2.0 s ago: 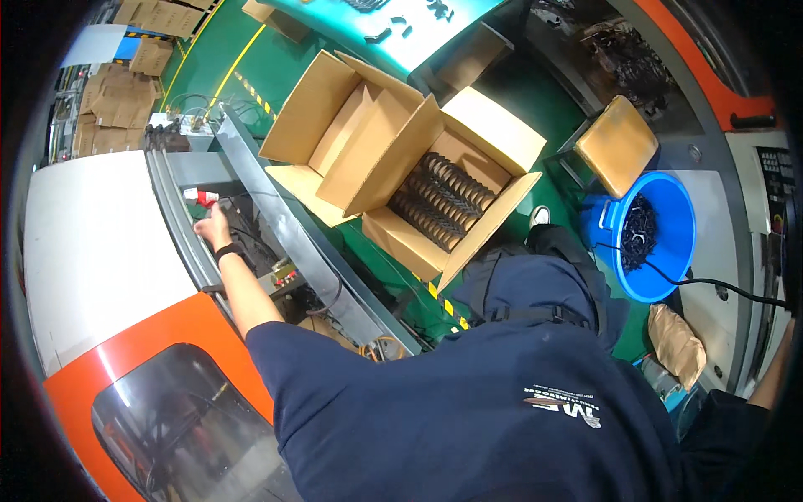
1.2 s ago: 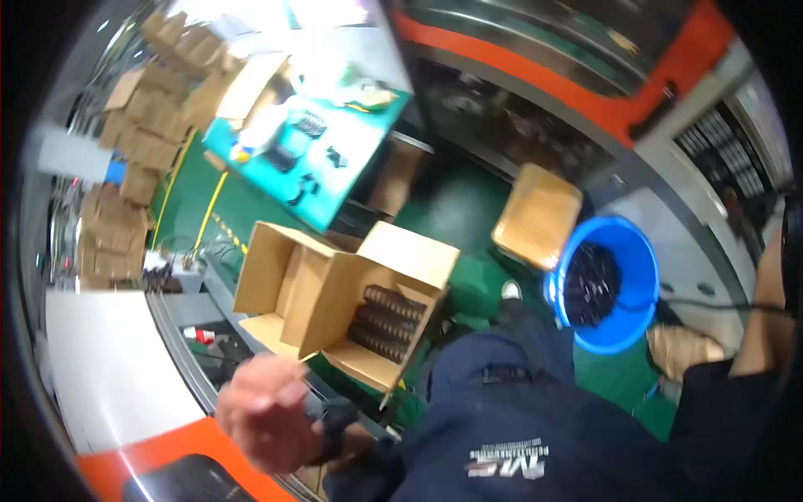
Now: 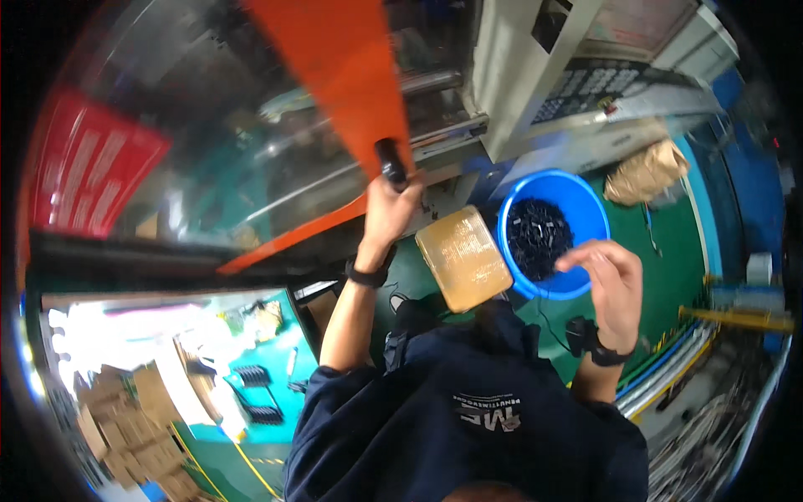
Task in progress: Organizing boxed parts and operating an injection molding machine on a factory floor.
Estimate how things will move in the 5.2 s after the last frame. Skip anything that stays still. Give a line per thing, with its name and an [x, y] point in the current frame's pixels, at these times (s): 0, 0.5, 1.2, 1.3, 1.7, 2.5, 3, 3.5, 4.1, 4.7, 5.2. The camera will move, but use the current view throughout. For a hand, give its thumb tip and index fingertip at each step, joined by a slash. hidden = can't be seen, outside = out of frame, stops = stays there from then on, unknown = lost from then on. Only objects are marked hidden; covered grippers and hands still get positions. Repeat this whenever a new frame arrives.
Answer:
orange sliding machine door with window and black handle: [226, 138] [106, 218] [83, 252] [85, 280] stops
curved black molded plastic part: hidden hidden hidden hidden hidden [214, 19] [254, 35] [275, 6] [224, 144] [253, 195] [273, 215]
curved black molded plastic part: hidden hidden outside outside outside outside outside outside outside outside [235, 145]
left hand: [420, 175]/[416, 191] [264, 244]/[261, 257] [263, 295]/[258, 305] [283, 308]/[281, 318] [275, 233]/[285, 240] [230, 176]/[245, 186] [264, 225]/[277, 227] [278, 200]/[291, 204] [255, 155]/[266, 142] [282, 201]/[290, 188] [303, 217]/[316, 226]
right hand: [593, 255]/[572, 260] [289, 97]/[282, 114] outside outside/[271, 5] [279, 12]/[274, 23] [248, 69]/[252, 49] [268, 39]/[272, 27] [286, 12]/[291, 3] [264, 161]/[262, 145] outside outside

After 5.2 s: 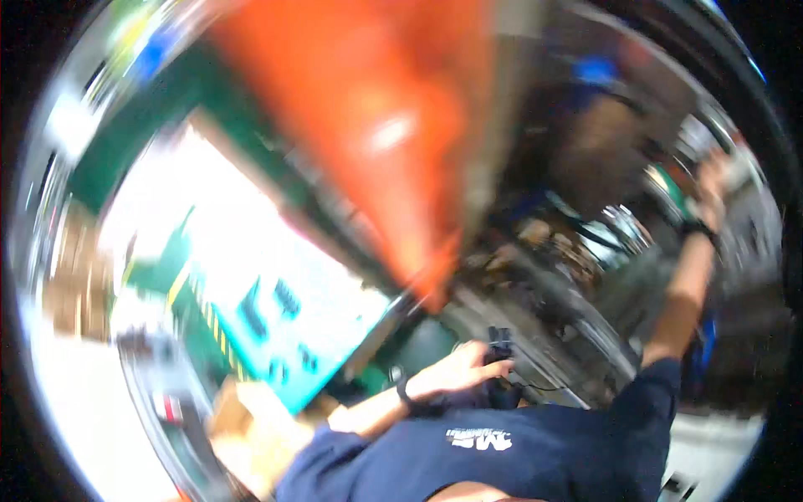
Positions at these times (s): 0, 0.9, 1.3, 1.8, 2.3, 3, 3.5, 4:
curved black molded plastic part: [499, 345] [267, 358] [271, 352] [266, 356] [266, 356] [266, 356] hidden hidden
curved black molded plastic part: [548, 246] [337, 338] [323, 337] [323, 337] [323, 337] [323, 337] hidden hidden
left hand: [505, 368]/[497, 371] [273, 358]/[271, 362] [280, 355]/[271, 355] [368, 296]/[371, 291] [366, 295]/[368, 291] [399, 375]/[406, 367] [588, 397]/[603, 403] [751, 225]/[749, 225]
right hand: [681, 151]/[690, 139] [345, 338]/[351, 340] [340, 340]/[352, 340] [431, 358]/[430, 360] [441, 355]/[439, 357] [408, 340]/[383, 348] [553, 415]/[537, 408] [579, 429]/[568, 422]

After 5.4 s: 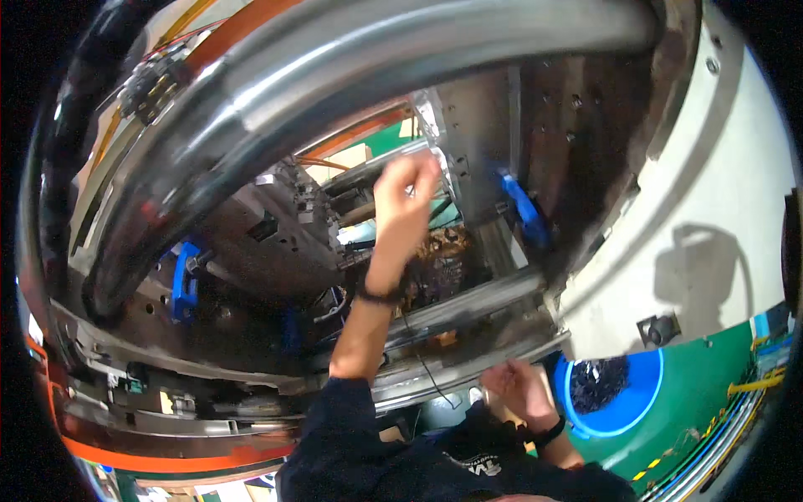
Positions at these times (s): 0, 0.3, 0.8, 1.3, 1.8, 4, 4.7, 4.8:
left hand: [433, 170]/[435, 170] [491, 342]/[497, 331] [478, 335]/[483, 330] [388, 101]/[387, 100] [393, 96]/[394, 87] [402, 117]/[403, 118] stops
right hand: [516, 358]/[495, 364] [501, 303]/[478, 302] [491, 300]/[468, 301] [495, 329]/[474, 336] [498, 344]/[479, 354] [527, 293]/[510, 296] [526, 296]/[508, 302] [529, 297]/[510, 303]

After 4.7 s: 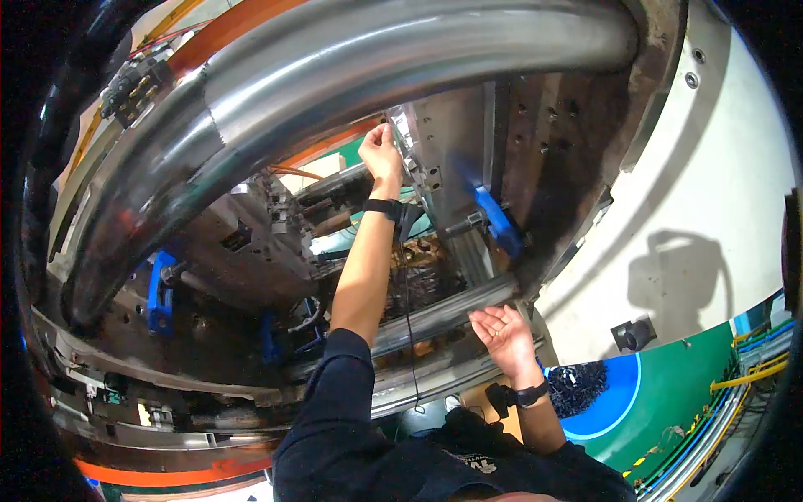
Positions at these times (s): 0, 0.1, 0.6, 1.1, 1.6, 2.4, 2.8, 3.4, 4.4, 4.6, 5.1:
small brass inserts: [501, 335] [502, 336] [502, 337] [488, 323] hidden hidden hidden hidden hidden hidden hidden
left hand: [388, 125]/[390, 127] [390, 124]/[391, 126] [392, 126]/[393, 125] [408, 183]/[403, 174] [453, 328]/[456, 323] [389, 168]/[391, 165] [403, 139]/[403, 140] [402, 138]/[402, 141] outside unknown
right hand: [508, 305]/[490, 311] [511, 306]/[492, 312] [510, 307]/[491, 313] [496, 295]/[475, 295] [467, 281]/[440, 282] [470, 297]/[450, 302] [485, 305]/[464, 309] [480, 308]/[459, 314] [411, 366]/[401, 380] [360, 428]/[360, 444] [344, 461]/[348, 472]

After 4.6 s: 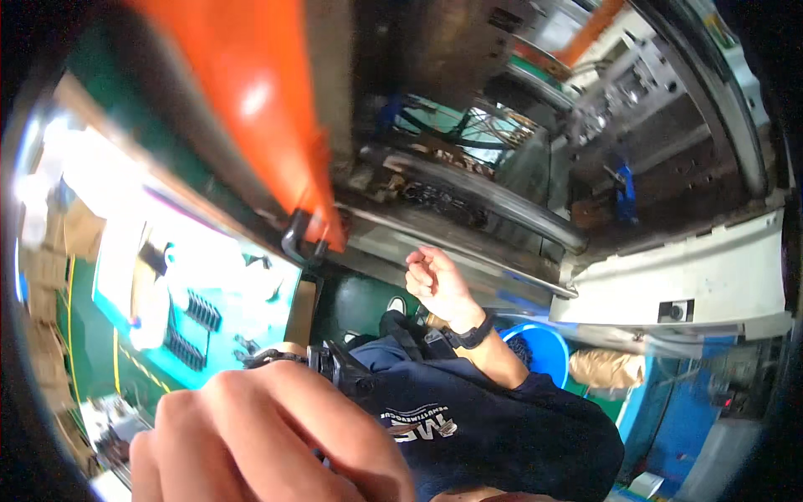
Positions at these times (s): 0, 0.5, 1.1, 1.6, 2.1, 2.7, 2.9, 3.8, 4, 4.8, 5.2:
stool with tan square seat: hidden hidden hidden hidden hidden [477, 359] [485, 341] [447, 379] hidden hidden hidden
right hand: [407, 247]/[395, 264] [334, 280]/[329, 296] [260, 282]/[262, 290] [240, 258]/[245, 273] [245, 293]/[248, 301] [309, 318]/[317, 320] [312, 310]/[320, 312] [284, 326]/[291, 330] [286, 323]/[293, 327] [404, 254]/[393, 236] [350, 261]/[344, 237]

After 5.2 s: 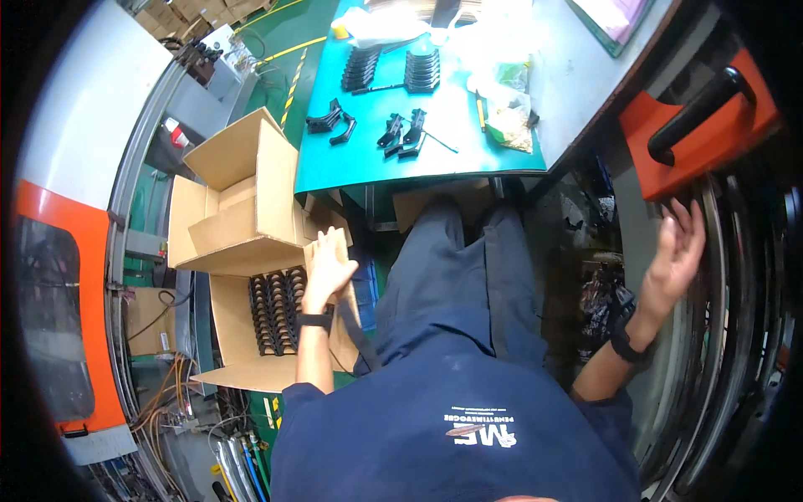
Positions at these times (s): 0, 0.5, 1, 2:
orange sliding machine door with window and black handle: [696, 119] [703, 116] [752, 189] [685, 341]
open cardboard box with rows of black parts: [276, 314] [297, 319] [312, 312] [312, 312]
left hand: [351, 265]/[333, 229] [355, 255]/[341, 229] [397, 238]/[381, 240] [520, 255]/[502, 242]
right hand: [674, 222]/[692, 202] [654, 112]/[662, 106] [679, 249]/[689, 243] outside

